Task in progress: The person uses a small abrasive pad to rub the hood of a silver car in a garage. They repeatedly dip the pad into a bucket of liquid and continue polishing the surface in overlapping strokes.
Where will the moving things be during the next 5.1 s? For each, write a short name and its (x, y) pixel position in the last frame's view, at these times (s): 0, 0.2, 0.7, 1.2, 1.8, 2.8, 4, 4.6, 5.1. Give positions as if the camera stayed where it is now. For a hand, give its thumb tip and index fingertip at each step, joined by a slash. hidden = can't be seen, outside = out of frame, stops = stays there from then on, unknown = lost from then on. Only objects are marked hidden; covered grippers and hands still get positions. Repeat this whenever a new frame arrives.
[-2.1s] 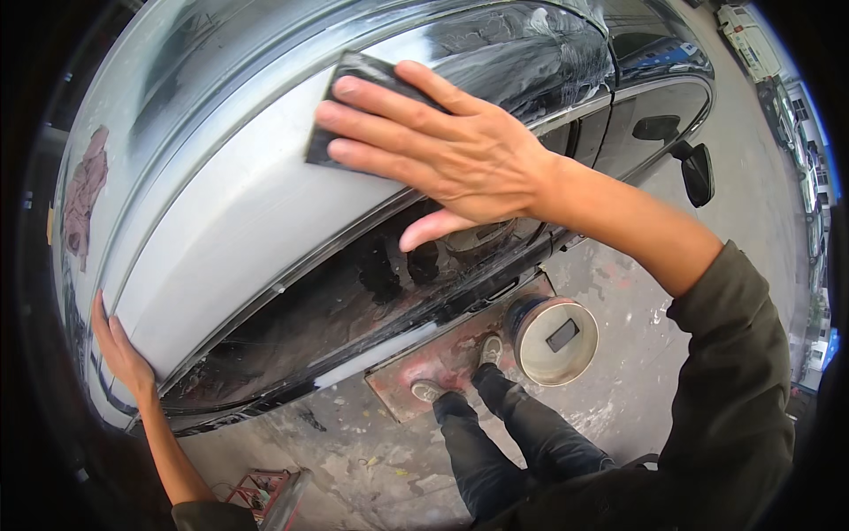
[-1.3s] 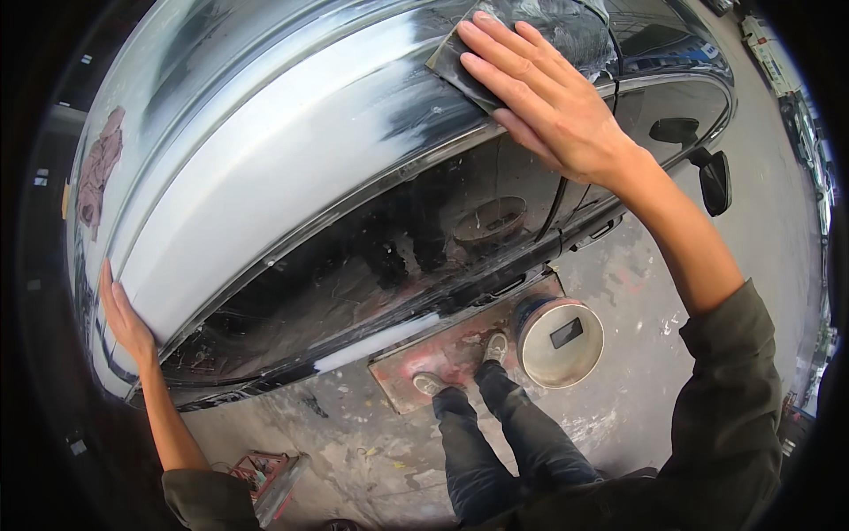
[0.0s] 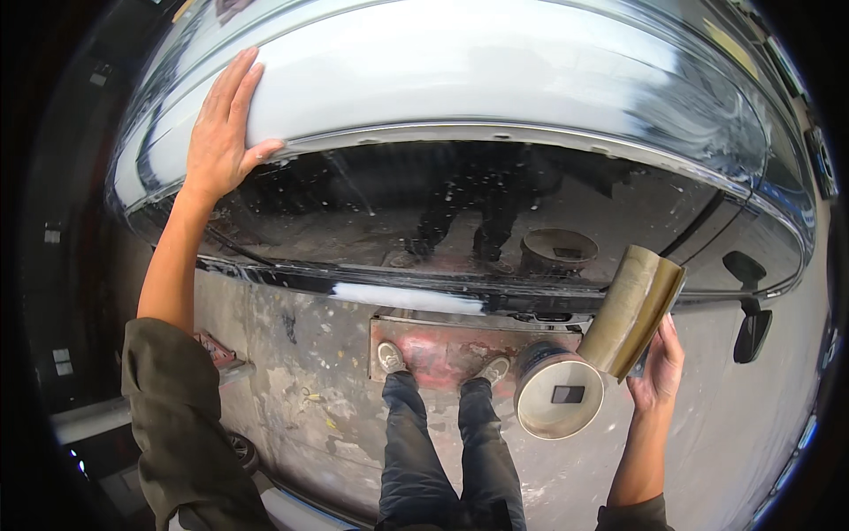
folded dark gray sandpaper pad: (634, 313) (611, 314) (460, 289) (356, 272) (368, 298) (392, 322) (437, 112) (366, 127) (245, 152)
left hand: (288, 142)/(262, 60) (225, 156)/(195, 96) (181, 212)/(164, 203) (328, 293)/(344, 266) (354, 325)/(356, 305) (371, 319)/(373, 312) (414, 327)/(403, 293) (373, 329)/(364, 306) (327, 320)/(319, 298)
right hand: (662, 317)/(649, 288) (635, 315)/(623, 289) (480, 290)/(477, 276) (363, 267)/(359, 258) (386, 265)/(385, 272) (377, 325)/(381, 306) (424, 116)/(422, 100) (364, 123)/(347, 118) (247, 147)/(234, 148)

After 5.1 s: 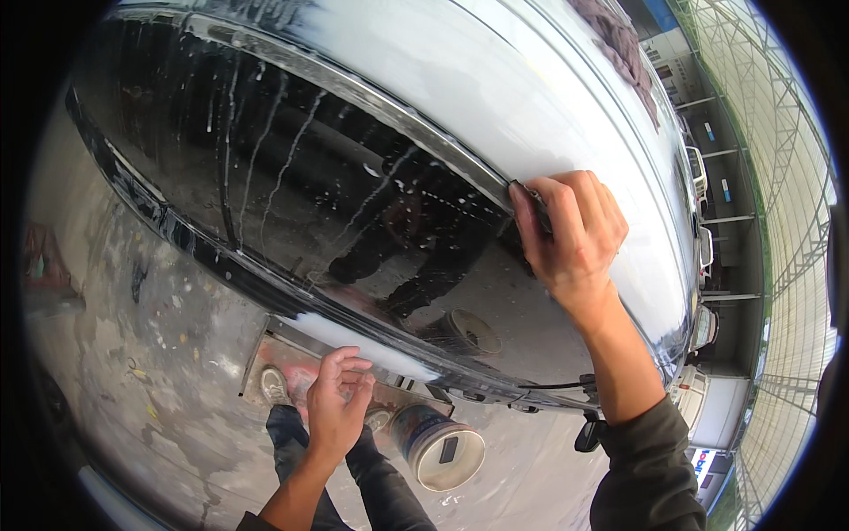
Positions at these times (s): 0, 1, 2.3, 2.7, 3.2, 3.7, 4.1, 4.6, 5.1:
folded dark gray sandpaper pad: (537, 210) (334, 28) (531, 176) (621, 288) (657, 351) (563, 409) (557, 398) (572, 414) (588, 407)
left hand: (363, 382)/(354, 351) (267, 342)/(260, 314) (287, 367)/(285, 346) (342, 389)/(341, 362) (411, 385)/(408, 365) (543, 421)/(536, 408) (543, 417)/(538, 393) (635, 312)/(676, 296) (609, 292)/(666, 264)
right hand: (518, 189)/(533, 191) (315, 38)/(326, 21) (500, 169)/(513, 159) (600, 277)/(614, 276) (649, 343)/(656, 343) (594, 385)/(586, 381) (570, 402)/(561, 386) (578, 415)/(574, 405) (591, 410)/(590, 398)

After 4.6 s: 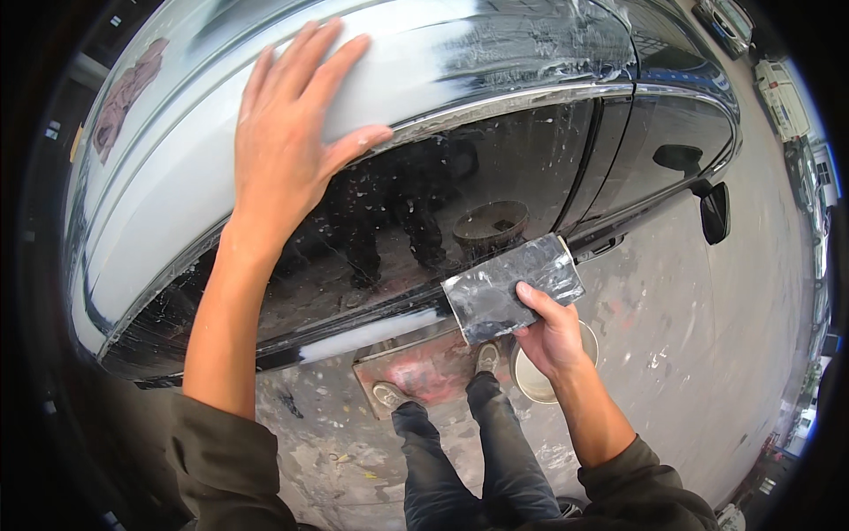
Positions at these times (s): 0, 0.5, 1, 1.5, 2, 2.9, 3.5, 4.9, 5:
folded dark gray sandpaper pad: (512, 288) (541, 256) (300, 156) (164, 241) (134, 299) (115, 312) (115, 313) (124, 320) (123, 320)
left hand: (369, 120)/(356, 34) (297, 168)/(273, 68) (183, 260)/(128, 245) (129, 307)/(103, 304) (91, 287)/(86, 273) (93, 276)/(88, 258) (89, 272)/(87, 255) (88, 264)/(87, 247) (88, 265)/(87, 248)
right hand: (519, 285)/(514, 270) (542, 262)/(542, 237) (317, 158)/(262, 134) (177, 240)/(146, 237) (141, 298)/(117, 287) (118, 312)/(102, 309) (119, 308)/(104, 312) (127, 312)/(113, 325) (126, 311)/(112, 324)

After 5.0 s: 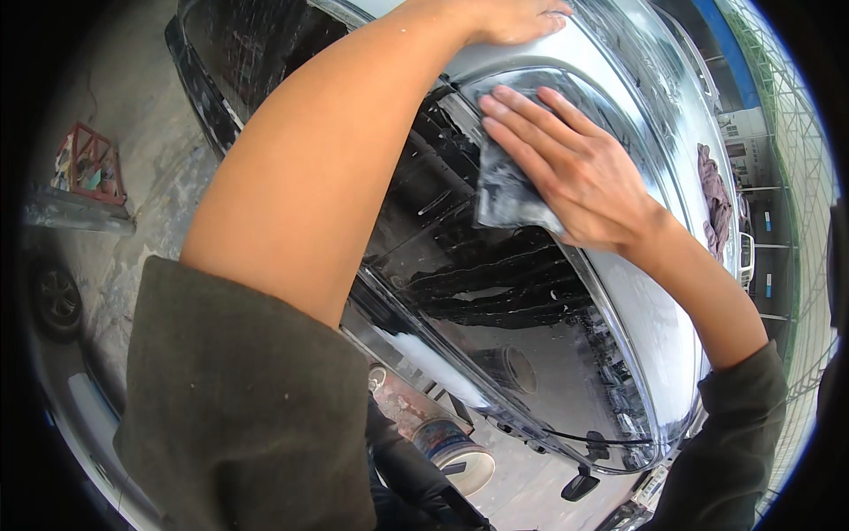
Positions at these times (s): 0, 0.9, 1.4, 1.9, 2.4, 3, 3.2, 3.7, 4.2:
folded dark gray sandpaper pad: (523, 170) (510, 153) (520, 144) (574, 173) (547, 133) (571, 144) (646, 251) (651, 249) (544, 156)
left hand: (555, 23)/(556, 10) (557, 24)/(560, 12) (554, 20)/(555, 9) (549, 23)/(554, 10) (543, 23)/(550, 7) (533, 13)/outside (573, 87)/(559, 29) (557, 140)/(513, 59) (544, 334)/(546, 280)
right hand: (538, 181)/(488, 104) (537, 166)/(482, 91) (544, 156)/(490, 81) (571, 182)/(572, 105) (553, 165)/(551, 78) (579, 183)/(592, 102) (638, 270)/(664, 194) (641, 273)/(665, 205) (553, 162)/(527, 104)

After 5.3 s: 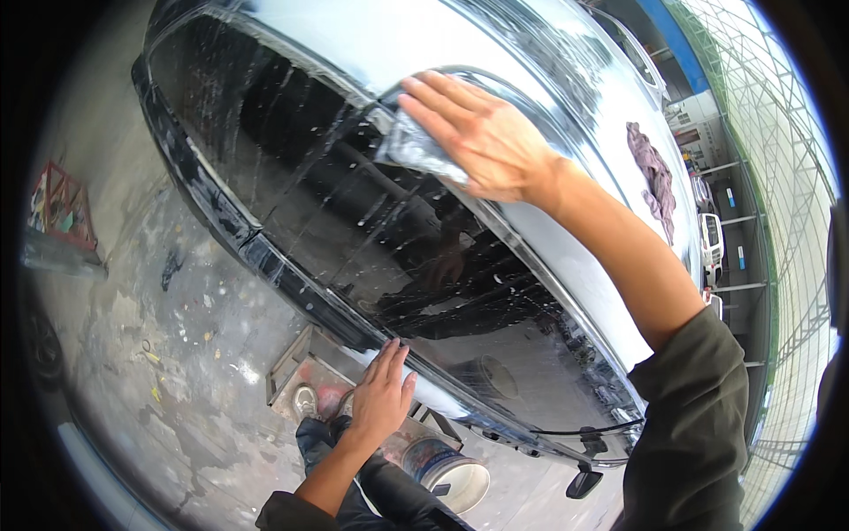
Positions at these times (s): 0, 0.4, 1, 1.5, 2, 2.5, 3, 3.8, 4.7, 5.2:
folded dark gray sandpaper pad: (424, 141) (423, 118) (530, 234) (492, 222) (509, 250) (495, 212) (452, 147) (510, 277) (572, 410) (660, 274)
left hand: (411, 376)/(398, 348) (415, 394)/(407, 366) (387, 397)/(378, 372) (389, 399)/(379, 374) (366, 405)/(354, 380) (355, 406)/(345, 381) (364, 404)/(356, 378) (376, 374)/(376, 348) (468, 190)/(532, 143) (413, 139)/(420, 82)
right hand: (438, 155)/(401, 89) (417, 134)/(433, 77) (548, 234)/(515, 181) (508, 232)/(471, 181) (522, 246)/(506, 187) (498, 223)/(511, 154) (454, 160)/(484, 97) (517, 284)/(518, 233) (597, 410)/(584, 390) (661, 275)/(659, 243)

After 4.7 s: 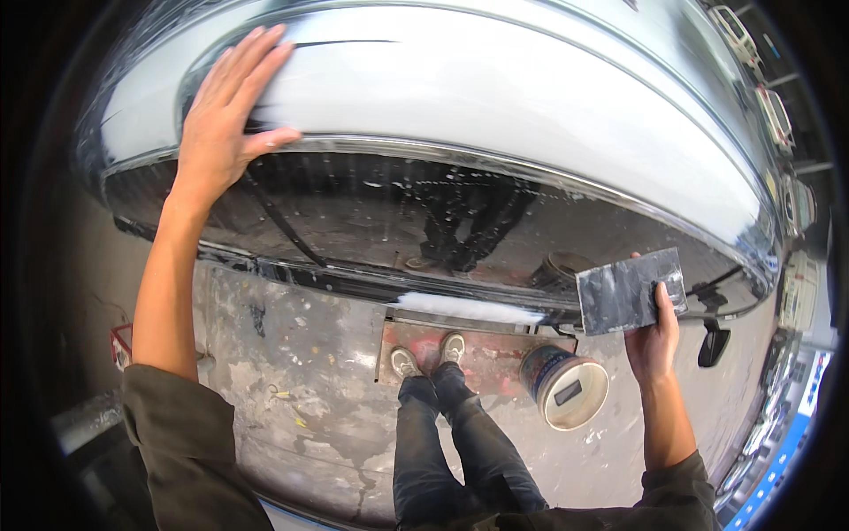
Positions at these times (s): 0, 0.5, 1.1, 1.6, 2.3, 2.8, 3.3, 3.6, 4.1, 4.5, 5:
folded dark gray sandpaper pad: (630, 292) (605, 34) outside (241, 24) (199, 106) (199, 122) (196, 116) outside outside (240, 69) (405, 32)
left hand: (292, 126)/(289, 42) (234, 130)/(203, 94) (260, 142)/(218, 110) (277, 212)/(260, 190) (288, 319)/(276, 302) (284, 340)/(272, 322) (299, 338)/(287, 317) (290, 351)/(278, 330) (284, 378)/(272, 360) (269, 388)/(256, 371) (240, 316)/(233, 291)
right hand: (662, 284)/(641, 257) (603, 34)/outside (296, 23)/(312, 1) (235, 51)/(232, 32) (200, 112)/(188, 121) (200, 134)/(186, 132) (199, 124)/(185, 119) (268, 20)/(270, 1) outside (241, 85)/(213, 87) (386, 62)/(336, 31)

